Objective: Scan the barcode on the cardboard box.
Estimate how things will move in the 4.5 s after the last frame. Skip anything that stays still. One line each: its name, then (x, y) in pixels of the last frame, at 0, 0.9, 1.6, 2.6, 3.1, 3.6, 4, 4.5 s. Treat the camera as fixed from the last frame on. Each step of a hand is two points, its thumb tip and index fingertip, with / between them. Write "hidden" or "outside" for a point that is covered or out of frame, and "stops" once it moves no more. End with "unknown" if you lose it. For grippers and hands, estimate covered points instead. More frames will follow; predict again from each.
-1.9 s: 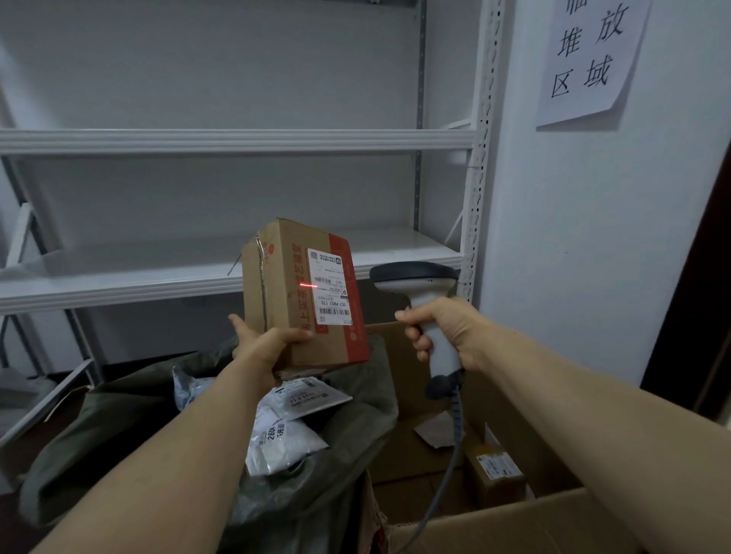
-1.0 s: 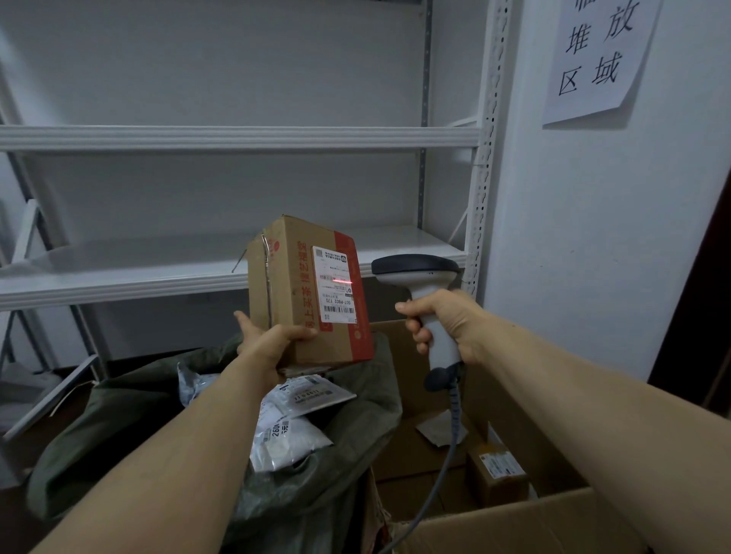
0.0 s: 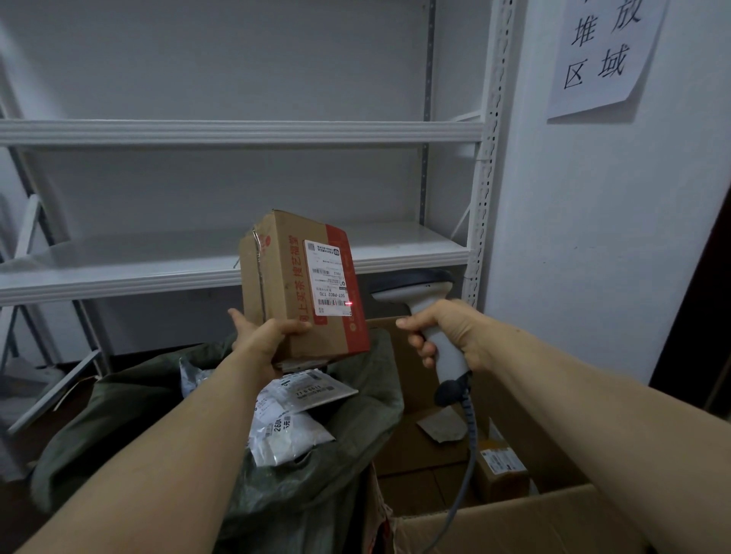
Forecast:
gray corded barcode scanner: (432, 320) (366, 344) (345, 382) (500, 406) (514, 428) (518, 443) (518, 381) (519, 318)
brown and red cardboard box: (304, 287) (214, 350) (210, 429) (186, 405) stops
small yellow-taped cardboard box: (500, 469) (500, 469) (500, 469) (500, 469) (500, 469) (495, 467) (478, 389) (463, 320)
left hand: (310, 333)/(235, 309) (219, 332)/(222, 363) (261, 398)/(215, 378) (448, 393)/(451, 380) (478, 449)/(474, 445) (501, 481)/(472, 431) (491, 412)/(446, 364) (432, 295)/(443, 295)
right hand: (394, 329)/(406, 332) (332, 351)/(343, 357) (316, 392)/(324, 395) (474, 404)/(479, 410) (499, 428)/(498, 434) (504, 444)/(505, 443) (497, 377)/(499, 380) (491, 322)/(493, 317)

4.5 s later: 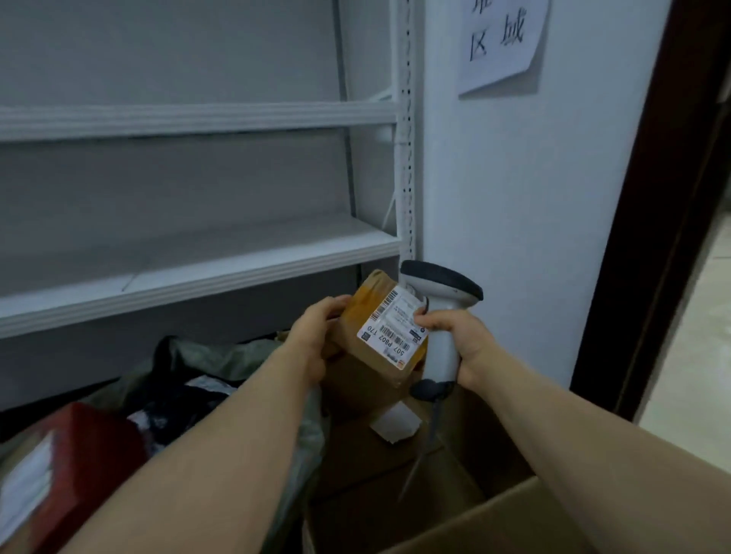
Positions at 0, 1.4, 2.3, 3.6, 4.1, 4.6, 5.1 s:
gray corded barcode scanner: (441, 320) (353, 309) (346, 310) (306, 315) (304, 309) (300, 315) (315, 336)
small yellow-taped cardboard box: (385, 327) (240, 290) (235, 292) (228, 317) (229, 318) (222, 318) (201, 308)
left hand: (346, 304)/(359, 301) (250, 320)/(225, 317) (244, 324)/(220, 319) (207, 327)/(184, 299) (207, 326)/(191, 301) (205, 334)/(195, 312) (200, 341)/(161, 327)
right hand: (411, 328)/(413, 322) (310, 329)/(320, 327) (303, 332)/(312, 330) (307, 361)/(308, 349) (303, 356)/(303, 349) (295, 360)/(295, 346) (274, 353)/(283, 357)

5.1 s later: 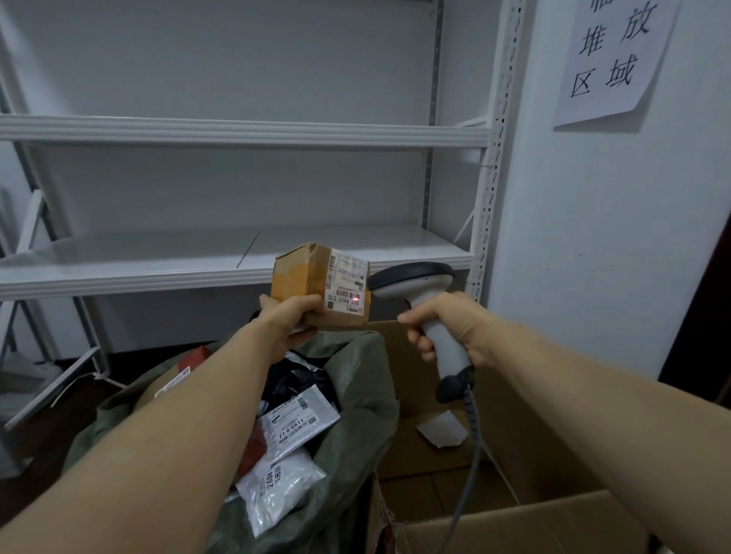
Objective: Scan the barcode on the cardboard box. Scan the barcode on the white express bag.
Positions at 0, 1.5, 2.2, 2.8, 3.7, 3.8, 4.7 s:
gray corded barcode scanner: (429, 315) (472, 385) (479, 445) (480, 450) (514, 342) (498, 331) (441, 307)
small yellow-taped cardboard box: (321, 286) (255, 358) stops
small white express bag: (442, 430) (442, 430) (442, 430) (443, 422) (445, 310) (423, 305) (359, 265)
left hand: (325, 309)/(292, 296) (360, 350)/(344, 344) (446, 454)/(444, 445) (446, 437)/(440, 433) (432, 327)/(428, 317) (409, 320)/(406, 310) (349, 293)/(344, 290)
right hand: (397, 323)/(402, 328) (447, 382)/(448, 385) (466, 445)/(463, 444) (466, 451)/(465, 450) (489, 351)/(494, 343) (475, 344)/(483, 338) (405, 308)/(415, 313)

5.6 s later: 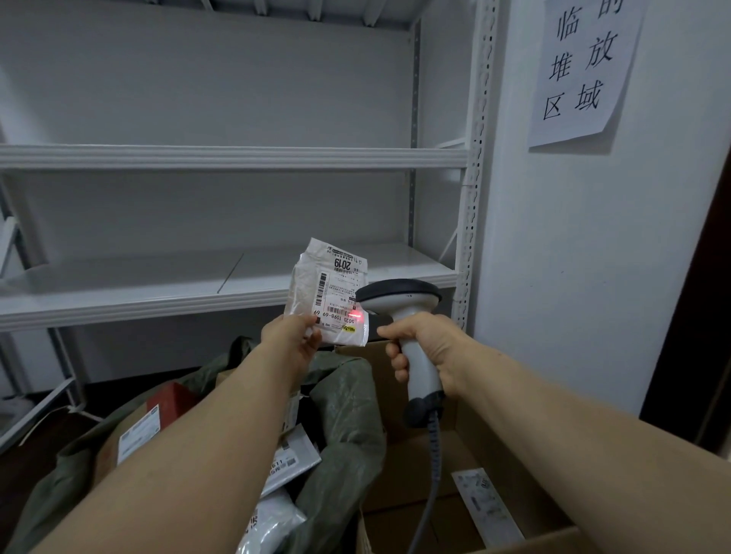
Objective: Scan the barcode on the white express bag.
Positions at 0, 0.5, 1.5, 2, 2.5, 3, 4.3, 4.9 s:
gray corded barcode scanner: (411, 335) (415, 321) (404, 317) (398, 365) (469, 408) (476, 440) (425, 405) (448, 368)
small white express bag: (329, 294) (324, 296) (312, 310) (300, 383) (312, 398) stops
long white express bag: (488, 507) (488, 507) (488, 507) (488, 507) (488, 507) (488, 507) (447, 453) (446, 446)
left hand: (317, 322)/(312, 318) (310, 324)/(306, 321) (295, 337)/(289, 335) (279, 372)/(282, 358) (389, 387)/(388, 363) (488, 460)/(491, 469) (446, 433)/(444, 434) (461, 408)/(460, 406)
right hand: (376, 338)/(383, 345) (380, 319)/(389, 327) (371, 314)/(378, 320) (367, 360)/(371, 367) (443, 412)/(446, 414) (459, 428)/(461, 450) (446, 463)/(451, 467) (427, 354)/(446, 369)

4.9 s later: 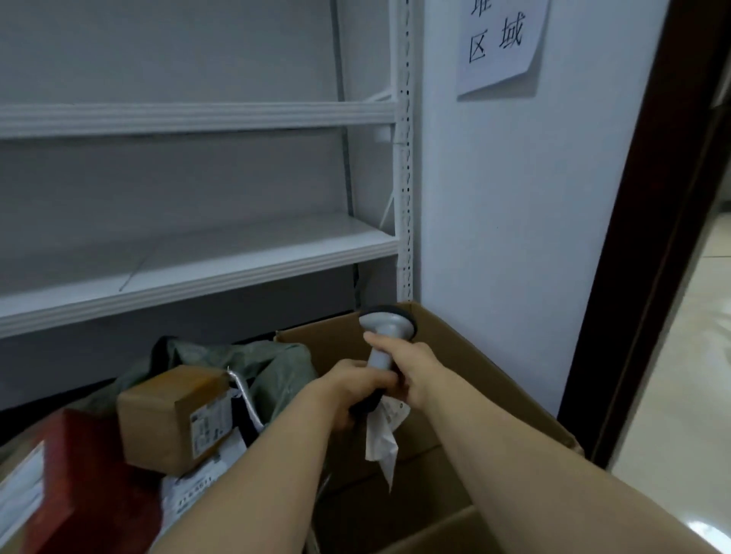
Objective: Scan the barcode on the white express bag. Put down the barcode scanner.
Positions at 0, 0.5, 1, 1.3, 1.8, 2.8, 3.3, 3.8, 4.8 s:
gray corded barcode scanner: (384, 346) (382, 329) (357, 353) (330, 358) (306, 355) (351, 344) (344, 343) (324, 373) (185, 324)
long white express bag: (385, 434) (311, 377) (271, 351) (261, 368) (256, 367) (257, 358) (259, 357) (184, 399) (212, 433)
left hand: (399, 389)/(399, 386) (306, 372)/(283, 347) (240, 370)/(243, 346) (228, 368)/(234, 348) (221, 368)/(229, 347) (197, 381)/(213, 361) (199, 384)/(212, 360) (114, 405)/(96, 400) (14, 504)/(21, 507)
right hand: (359, 334)/(385, 345) (356, 344)/(351, 327) (320, 374)/(323, 367) (325, 400)/(329, 385) (309, 398)/(303, 373) (325, 365)/(326, 362) (323, 372)/(326, 369) (286, 392)/(292, 393) (152, 320)/(155, 330)

